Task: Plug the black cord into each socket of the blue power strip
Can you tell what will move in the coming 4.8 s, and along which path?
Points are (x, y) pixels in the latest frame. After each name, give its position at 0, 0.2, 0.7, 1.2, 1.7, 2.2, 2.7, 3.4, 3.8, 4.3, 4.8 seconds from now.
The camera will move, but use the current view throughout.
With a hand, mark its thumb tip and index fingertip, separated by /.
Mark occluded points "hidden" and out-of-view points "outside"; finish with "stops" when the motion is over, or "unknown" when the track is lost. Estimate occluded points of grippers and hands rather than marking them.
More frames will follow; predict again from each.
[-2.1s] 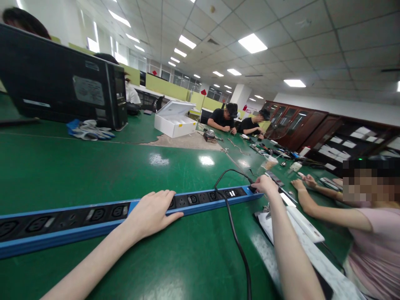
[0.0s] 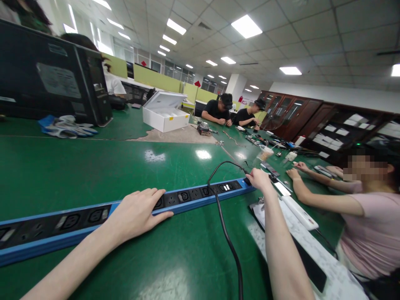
black power cord with plug: (219, 207) (217, 206) (213, 204) (215, 205) (223, 205) (222, 205) (232, 208) stops
right hand: (247, 175)/(252, 176) (247, 175)/(252, 176) (250, 169)/(254, 171) (258, 179)/(259, 177) (257, 177)/(260, 177) (258, 177)/(260, 177) (254, 177)/(255, 175) stops

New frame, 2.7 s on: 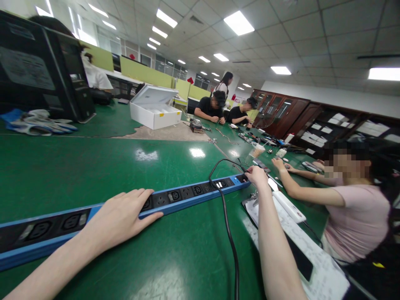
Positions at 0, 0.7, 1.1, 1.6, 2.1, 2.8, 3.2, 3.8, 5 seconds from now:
black power cord with plug: (224, 204) (224, 203) (223, 202) (224, 204) (224, 204) (224, 203) (223, 202) (228, 201) (166, 192)
left hand: (160, 213)/(154, 194) (160, 213)/(154, 194) (160, 213)/(155, 194) (159, 213)/(154, 195) (159, 214)/(154, 195) (159, 213)/(154, 194) (159, 213)/(154, 193) (159, 213)/(154, 194) (154, 203)/(163, 188)
right hand: (247, 173)/(247, 172) (247, 175)/(248, 171) (247, 175)/(248, 171) (247, 176)/(249, 171) (247, 175)/(249, 172) (246, 173)/(250, 173) (247, 172)/(250, 173) (245, 167)/(250, 168) (192, 192)/(190, 173)

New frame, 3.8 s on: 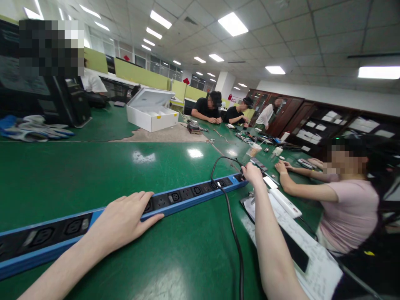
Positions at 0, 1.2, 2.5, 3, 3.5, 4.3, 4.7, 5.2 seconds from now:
black power cord with plug: (227, 201) (167, 194) (167, 197) outside hidden hidden hidden hidden
left hand: (161, 215)/(155, 197) (157, 206)/(164, 191) (161, 204)/(163, 194) (47, 219)/(86, 194) unknown
right hand: (243, 167)/(248, 168) (193, 193)/(190, 176) (256, 249)/(267, 227) (64, 252)/(90, 192) outside unknown

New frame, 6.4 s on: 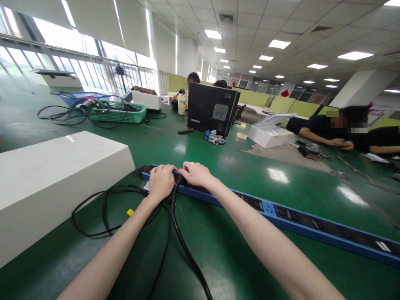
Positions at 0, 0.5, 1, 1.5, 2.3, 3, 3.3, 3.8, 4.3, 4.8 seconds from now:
black power cord with plug: (179, 233) (177, 228) (176, 229) (173, 229) (175, 229) (175, 228) (198, 225) (226, 222) (237, 218) (248, 222)
left hand: (172, 173)/(177, 172) (173, 173)/(178, 172) (173, 172)/(179, 172) (174, 173)/(179, 172) (174, 172)/(179, 172) (175, 173)/(179, 172) (175, 173)/(179, 172) (174, 172)/(179, 172) (199, 167)/(203, 168) (222, 178)/(214, 165)
right hand: (183, 172)/(184, 172) (183, 178)/(182, 178) (186, 179)/(183, 176) (188, 180)/(184, 176) (187, 180)/(183, 176) (185, 183)/(180, 175) (197, 172)/(191, 163) (202, 175)/(201, 170) (206, 174)/(203, 166) (222, 176)/(216, 167)

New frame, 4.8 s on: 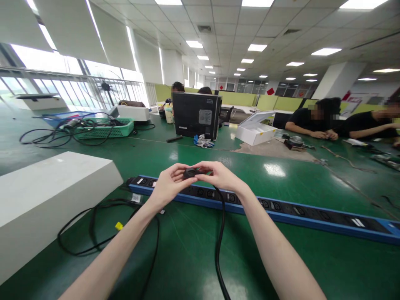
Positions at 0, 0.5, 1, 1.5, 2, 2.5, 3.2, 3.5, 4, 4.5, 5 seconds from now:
black power cord with plug: (223, 217) (273, 197) (229, 216) (222, 217) (220, 216) (218, 212) (216, 213) (216, 214) (217, 214) (216, 212) (215, 210)
left hand: (196, 180)/(191, 169) (178, 177)/(179, 171) (166, 179)/(170, 177) (166, 179)/(169, 180) stops
right hand: (197, 178)/(192, 170) (223, 118)/(223, 112) (186, 177)/(182, 178) (181, 180)/(180, 181) (184, 181)/(181, 182) (182, 181)/(181, 182) (179, 183)/(180, 185) (179, 189)/(182, 190) (179, 185)/(181, 186) (179, 183)/(179, 184) (182, 176)/(180, 176)

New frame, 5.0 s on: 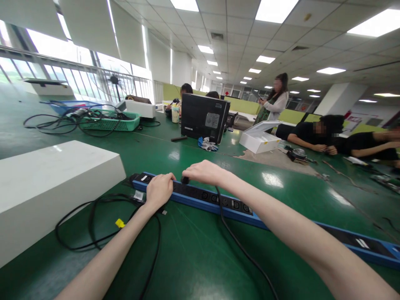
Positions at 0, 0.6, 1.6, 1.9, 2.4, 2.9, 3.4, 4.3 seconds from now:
black power cord with plug: (223, 217) (235, 224) (233, 223) stops
right hand: (191, 177)/(188, 177) (205, 184)/(203, 184) (197, 186)/(196, 188) (196, 189)/(197, 189) (198, 187)/(198, 189) (194, 189)/(194, 190) (194, 192)/(198, 192) (198, 186)/(198, 186)

